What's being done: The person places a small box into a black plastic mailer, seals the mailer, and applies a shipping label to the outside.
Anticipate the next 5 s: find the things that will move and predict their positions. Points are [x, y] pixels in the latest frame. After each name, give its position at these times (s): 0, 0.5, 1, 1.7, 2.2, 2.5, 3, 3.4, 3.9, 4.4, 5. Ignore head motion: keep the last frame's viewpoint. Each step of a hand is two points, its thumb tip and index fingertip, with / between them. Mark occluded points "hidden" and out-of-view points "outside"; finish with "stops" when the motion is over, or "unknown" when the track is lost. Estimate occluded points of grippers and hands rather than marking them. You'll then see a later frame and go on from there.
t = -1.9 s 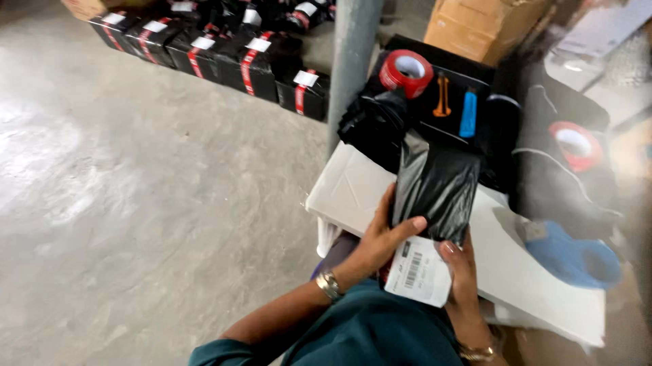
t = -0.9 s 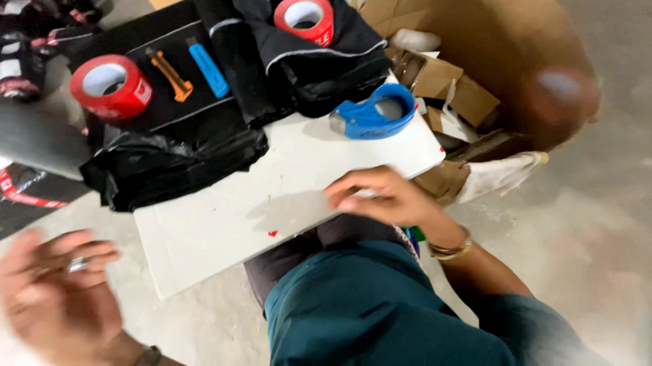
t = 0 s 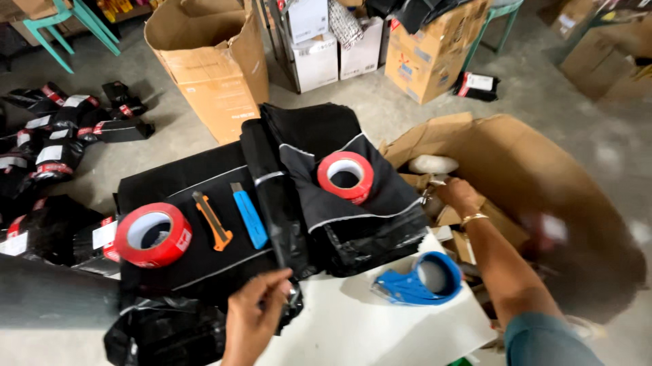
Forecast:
small cardboard box with bubble wrap: [433, 198] [450, 207] [490, 170] [255, 320] [278, 332] [277, 327] [274, 327] outside outside outside outside
left hand: [282, 286]/[283, 272] [278, 320]/[279, 302] outside/[297, 353] outside/[248, 340] outside/[223, 344] outside/[221, 349] outside/[211, 347] outside outside stops
right hand: [431, 182]/[444, 176] [449, 217]/[459, 208] [534, 196]/[530, 171] outside/[358, 360] outside/[346, 365] outside outside/[347, 358] outside outside outside outside

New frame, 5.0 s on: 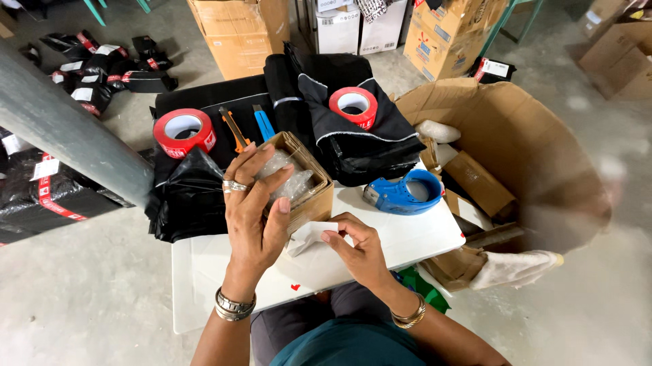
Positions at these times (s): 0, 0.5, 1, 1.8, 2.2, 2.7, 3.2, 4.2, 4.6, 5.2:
white shipping label: [311, 236] [306, 237] [306, 236] [307, 236] [307, 236] [313, 249] [394, 267] [396, 277] [399, 279] [399, 266]
left hand: [286, 195]/[288, 169] [280, 194]/[284, 169] [281, 192]/[287, 166] [280, 193]/[285, 167] [280, 191]/[286, 167] [282, 193]/[287, 164] [283, 202]/[282, 175] [371, 282]/[380, 256] [368, 284]/[380, 260] [381, 263]/[383, 257]
right hand: [325, 237]/[325, 238] [323, 239]/[326, 244] [321, 235]/[327, 245] [322, 236]/[323, 241] [324, 235]/[327, 241] [338, 245]/[329, 240] [402, 253]/[398, 251] [410, 257]/[385, 237] [410, 252]/[385, 231] [413, 239]/[392, 211]

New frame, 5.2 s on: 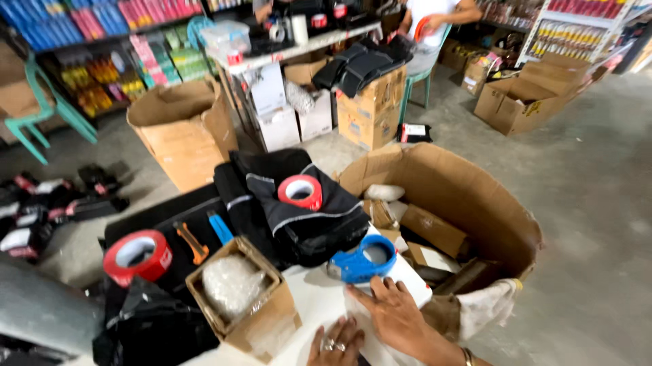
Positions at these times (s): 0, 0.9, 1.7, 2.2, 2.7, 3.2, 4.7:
white shipping label: [373, 341] [370, 328] [370, 351] outside [376, 365] stops
blue tape dispenser: [363, 260] [363, 260] [363, 260] [363, 260] [361, 266] [353, 294] [343, 304]
black plastic mailer: [148, 325] [148, 325] [148, 325] [148, 325] [148, 325] [148, 325] [164, 329]
left hand: [358, 341]/[357, 334] [358, 342]/[357, 334] [360, 349]/[356, 329] [353, 353]/[354, 335] outside/[352, 352] outside/[350, 354] [142, 319]/[124, 299]
right hand: [377, 308]/[350, 285] [374, 312]/[352, 287] [352, 340]/[343, 300] [353, 348]/[342, 313] [372, 288]/[362, 262] [360, 319]/[355, 297] [354, 332]/[346, 322]

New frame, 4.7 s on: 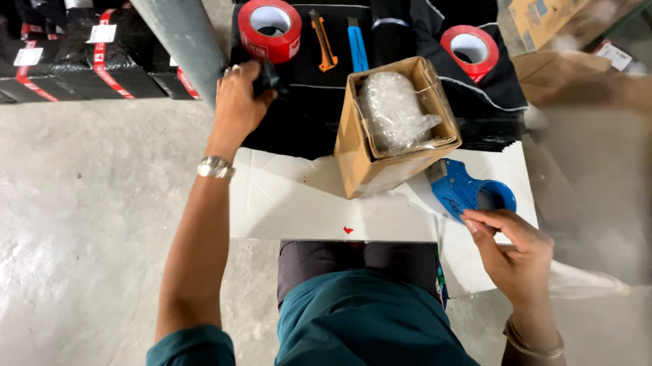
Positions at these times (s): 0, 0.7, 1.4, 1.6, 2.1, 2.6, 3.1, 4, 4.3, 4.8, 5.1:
black plastic mailer: [285, 114] [281, 125] [312, 248] [350, 253] [416, 251] [379, 159] [350, 169] [352, 156] [291, 151] [291, 134] [365, 135]
left hand: [272, 94]/[265, 63] [239, 148]/[255, 139] [332, 308]/[341, 292] [289, 250]/[301, 236] [307, 220]/[313, 214] [302, 99]/[302, 86] [298, 95]/[293, 83] [277, 127]/[272, 99] [273, 164]/[267, 149] [278, 156]/[278, 149] [287, 150]/[284, 138]
right hand: [472, 223]/[471, 210] [429, 236]/[425, 223] [420, 281]/[379, 252] [458, 293]/[418, 275] [523, 241]/[489, 225] [481, 82]/[451, 54] [388, 82]/[381, 82] [371, 149]/[364, 121] [382, 144]/[375, 99] [368, 152]/[365, 126] [360, 160]/[360, 142]

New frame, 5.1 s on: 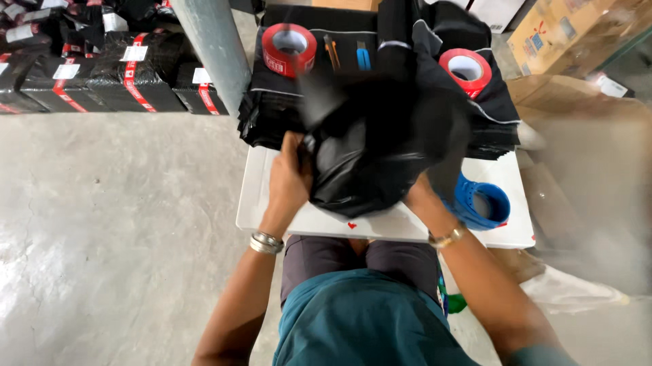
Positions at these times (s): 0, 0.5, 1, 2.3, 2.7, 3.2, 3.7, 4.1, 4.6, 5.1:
black plastic mailer: [379, 142] [342, 145] [353, 155] [351, 61] [331, 141] [340, 143] [335, 141] [328, 139] [347, 145] [364, 168]
left hand: [305, 156]/[303, 144] [300, 181]/[293, 150] [297, 167]/[299, 146] [235, 49]/[232, 36] [336, 224]/[344, 214] [379, 207]/[376, 171] [390, 194]/[396, 177] [383, 188]/[390, 168] [431, 253]/[452, 234] [340, 210]/[333, 206]
right hand: [373, 168]/[374, 150] [381, 177]/[377, 157] [379, 140]/[374, 129] unknown

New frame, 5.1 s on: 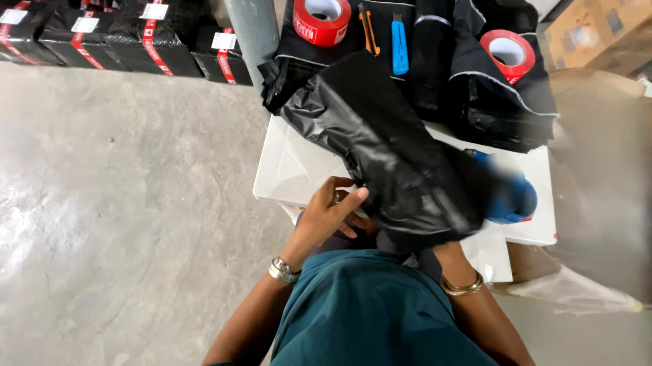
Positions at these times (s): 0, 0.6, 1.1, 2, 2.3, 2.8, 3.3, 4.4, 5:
black plastic mailer: [385, 150] [401, 146] [382, 155] [378, 153] [374, 152] [366, 159] [369, 155] [353, 165] [356, 156]
left hand: [359, 189]/[350, 185] [332, 196]/[333, 214] [299, 179]/[316, 175] [320, 185]/[318, 197] [312, 185]/[304, 208] [316, 214]/[305, 207] [312, 231]/[298, 211] [288, 241]/[283, 231] [286, 245]/[278, 235]
right hand: [413, 193]/[427, 169] [419, 201]/[436, 179] [411, 205]/[428, 183] [404, 207]/[423, 187] [403, 211]/[417, 190] [388, 240]/[388, 229] [436, 240]/[458, 196] [318, 245]/[316, 239] [345, 274]/[351, 268]

